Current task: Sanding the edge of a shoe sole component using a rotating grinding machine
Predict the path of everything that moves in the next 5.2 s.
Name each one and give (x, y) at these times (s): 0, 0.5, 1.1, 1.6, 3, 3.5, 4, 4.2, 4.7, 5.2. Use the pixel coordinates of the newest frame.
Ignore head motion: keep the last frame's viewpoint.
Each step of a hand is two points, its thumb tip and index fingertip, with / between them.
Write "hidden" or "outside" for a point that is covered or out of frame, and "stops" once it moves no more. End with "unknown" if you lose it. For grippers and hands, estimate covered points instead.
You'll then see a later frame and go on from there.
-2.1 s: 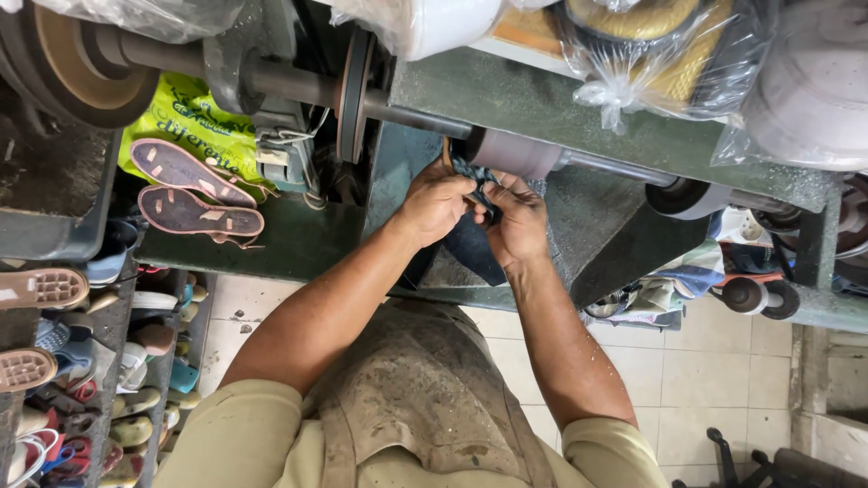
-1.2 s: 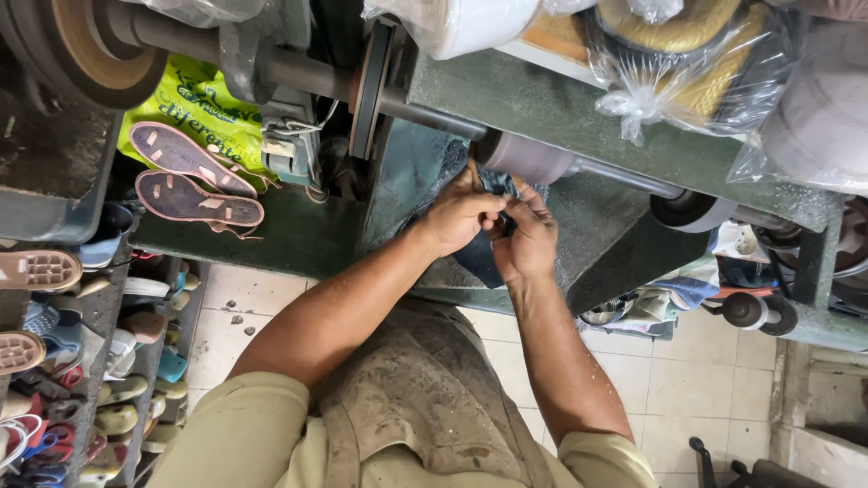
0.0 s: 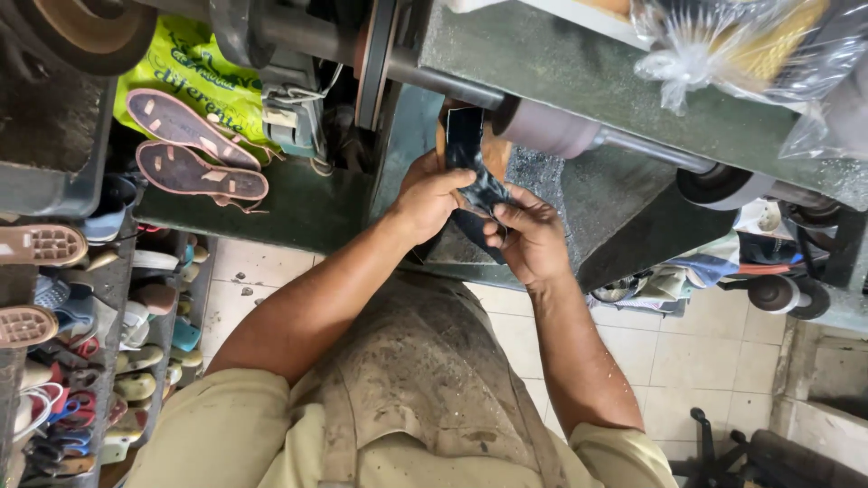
tan shoe sole piece with black rubber strip: (473, 160) (484, 144) (489, 145) (474, 167) (498, 176) (464, 204) (482, 178) (491, 170) (492, 161) (498, 176)
left hand: (479, 175)/(471, 165) (500, 181)/(492, 148) (486, 180)/(480, 151) (476, 198)/(469, 176) (500, 213)/(498, 186) (457, 188)/(453, 186) (479, 191)/(479, 165) (492, 204)/(497, 169) (496, 194)/(503, 155) (491, 199)/(502, 148)
right hand: (497, 210)/(498, 192) (496, 154)/(505, 148) (486, 157)/(495, 152) (488, 213)/(493, 199) (501, 219)/(512, 203) (489, 254)/(492, 248) (490, 210)/(496, 193) (499, 191)/(505, 177) (499, 181)/(506, 168) (503, 199)/(508, 190)

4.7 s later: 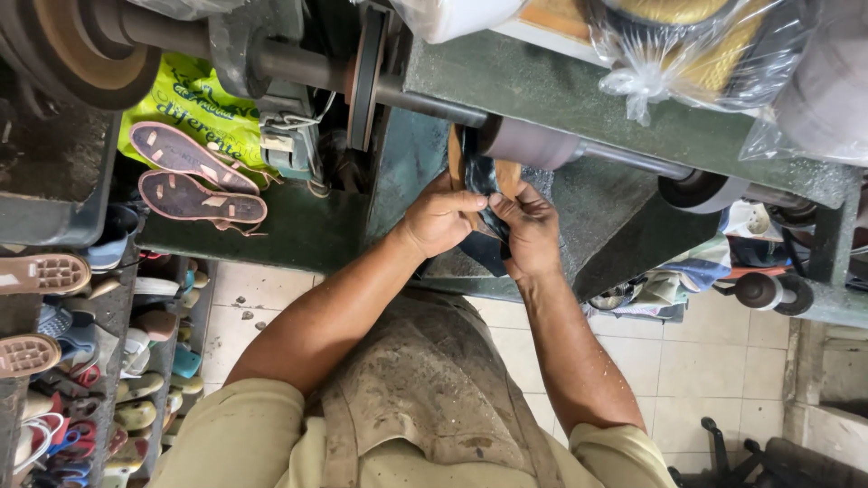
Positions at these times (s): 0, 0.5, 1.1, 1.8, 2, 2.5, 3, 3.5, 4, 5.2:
tan shoe sole piece with black rubber strip: (481, 175) (488, 188) (493, 184) (486, 195) (488, 188) (485, 188) (480, 185) (474, 185) (472, 176) (491, 184)
left hand: (487, 205)/(492, 169) (482, 210)/(490, 161) (489, 221)/(496, 182) (476, 234)/(484, 184) (482, 210)/(491, 159) (477, 201)/(484, 153) (471, 194)/(472, 153) (467, 194)/(468, 155) (465, 185)/(466, 141) (487, 215)/(488, 178)
right hand: (490, 193)/(496, 180) (494, 210)/(498, 201) (499, 193)/(503, 186) (489, 224)/(498, 213) (495, 205)/(499, 194) (493, 209)/(498, 195) (491, 199)/(493, 188) (483, 200)/(485, 188) (478, 187)/(481, 173) (497, 201)/(502, 192)

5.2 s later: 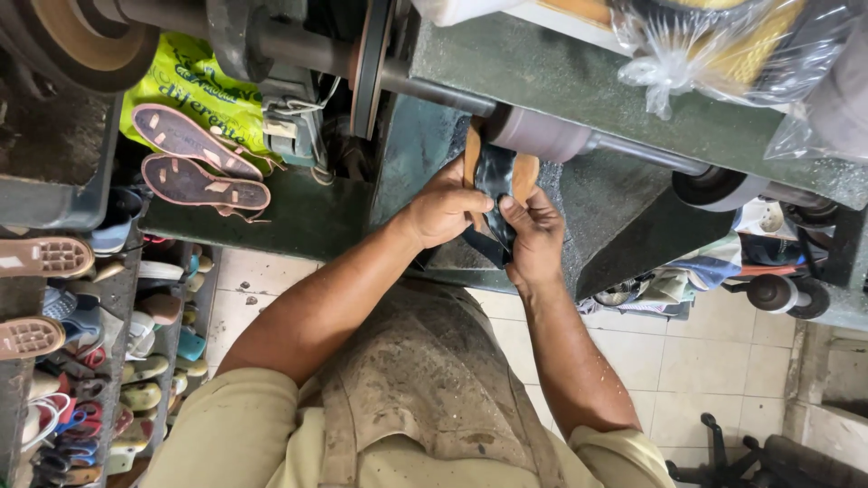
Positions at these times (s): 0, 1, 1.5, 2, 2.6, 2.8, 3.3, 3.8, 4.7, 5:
tan shoe sole piece with black rubber strip: (496, 178) (503, 176) (478, 184) (459, 218) (480, 174) (481, 169) (478, 161) (491, 166) (491, 188) (488, 176)
left hand: (492, 209)/(494, 171) (500, 226)/(505, 169) (474, 237)/(477, 199) (464, 217)/(456, 209) (477, 188)/(481, 162) (487, 174)/(481, 153) (489, 179)/(488, 151) (486, 192)/(490, 165) (489, 214)/(492, 171) (495, 192)/(493, 154)
right hand: (502, 195)/(508, 186) (508, 186)/(512, 166) (472, 228)/(482, 202) (469, 276)/(478, 240) (488, 194)/(490, 180) (490, 183)/(492, 168) (485, 169)/(489, 159) (495, 175)/(498, 166) (492, 219)/(495, 204) (495, 194)/(495, 180)

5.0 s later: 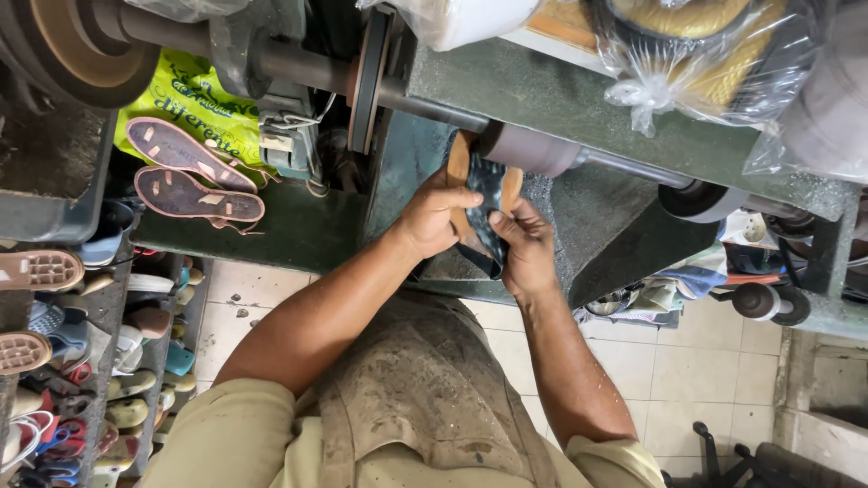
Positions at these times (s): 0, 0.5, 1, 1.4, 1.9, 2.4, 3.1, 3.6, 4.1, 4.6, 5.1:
tan shoe sole piece with black rubber strip: (484, 194) (473, 195) (468, 197) (474, 198) (494, 205) (494, 209) (471, 181) (475, 175) (476, 175) (481, 178) (474, 191)
left hand: (491, 210)/(489, 173) (465, 210)/(468, 164) (460, 218)/(459, 170) (473, 214)/(470, 176) (492, 225)/(493, 191) (494, 237)/(500, 188) (474, 197)/(470, 163) (479, 203)/(482, 174) (488, 208)/(487, 175) (491, 202)/(484, 179) (470, 215)/(471, 180)
right hand: (491, 211)/(491, 198) (485, 223)/(485, 205) (477, 225)/(476, 209) (483, 228)/(483, 207) (497, 227)/(498, 207) (493, 235)/(494, 217) (479, 192)/(481, 174) (484, 186)/(486, 171) (478, 181)/(481, 164) (483, 182)/(489, 169) (475, 231)/(484, 194)

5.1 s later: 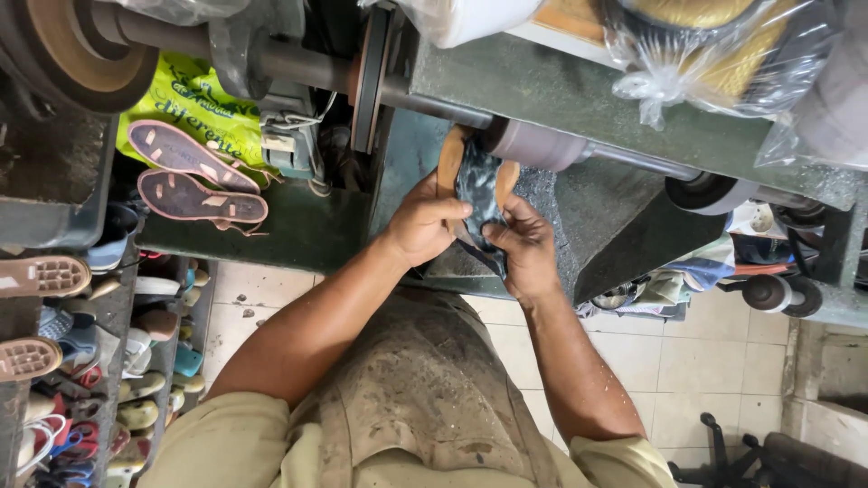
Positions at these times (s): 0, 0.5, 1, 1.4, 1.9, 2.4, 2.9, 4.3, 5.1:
tan shoe sole piece with black rubber strip: (477, 188) (477, 194) (462, 218) (475, 192) (475, 187) (471, 190) (497, 192) (494, 187) (475, 182)
left hand: (474, 212)/(474, 177) (472, 215)/(475, 180) (460, 223)/(455, 202) (469, 204)/(466, 146) (467, 187)/(472, 135) (459, 194)/(467, 147) (481, 215)/(490, 186) (494, 227)/(503, 188) (455, 198)/(471, 164)
right hand: (479, 228)/(488, 191) (480, 238)/(486, 201) (468, 277)/(467, 241) (482, 218)/(481, 205) (480, 203)/(481, 185) (479, 208)/(478, 191) (504, 206)/(504, 194) (493, 203)/(497, 182) (483, 211)/(487, 183)

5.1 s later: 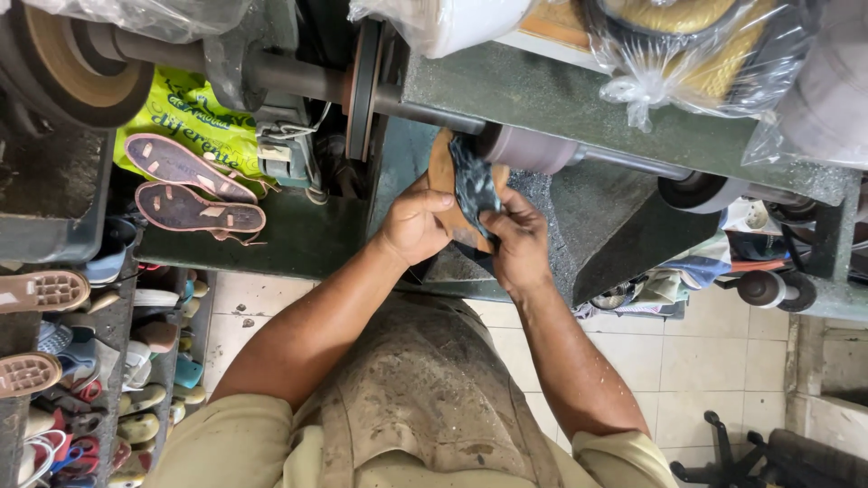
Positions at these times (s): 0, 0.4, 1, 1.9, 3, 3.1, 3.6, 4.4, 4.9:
tan shoe sole piece with black rubber strip: (469, 187) (476, 182) (475, 177) (473, 241) (443, 225) (442, 226) (445, 224) (478, 184) (480, 182)
left hand: (450, 204)/(465, 169) (473, 226)/(488, 175) (484, 205)/(470, 191) (460, 266)/(431, 222) (439, 230)/(433, 206) (434, 227)/(428, 208) (434, 217)/(430, 216) (465, 205)/(473, 152) (473, 224)/(483, 184)
right hand: (478, 216)/(482, 187) (488, 191)/(493, 172) (482, 171)/(489, 159) (480, 237)/(511, 208) (449, 242)/(453, 244) (448, 245)/(451, 248) (458, 241)/(472, 233) (481, 198)/(483, 192) (483, 206)/(489, 190)

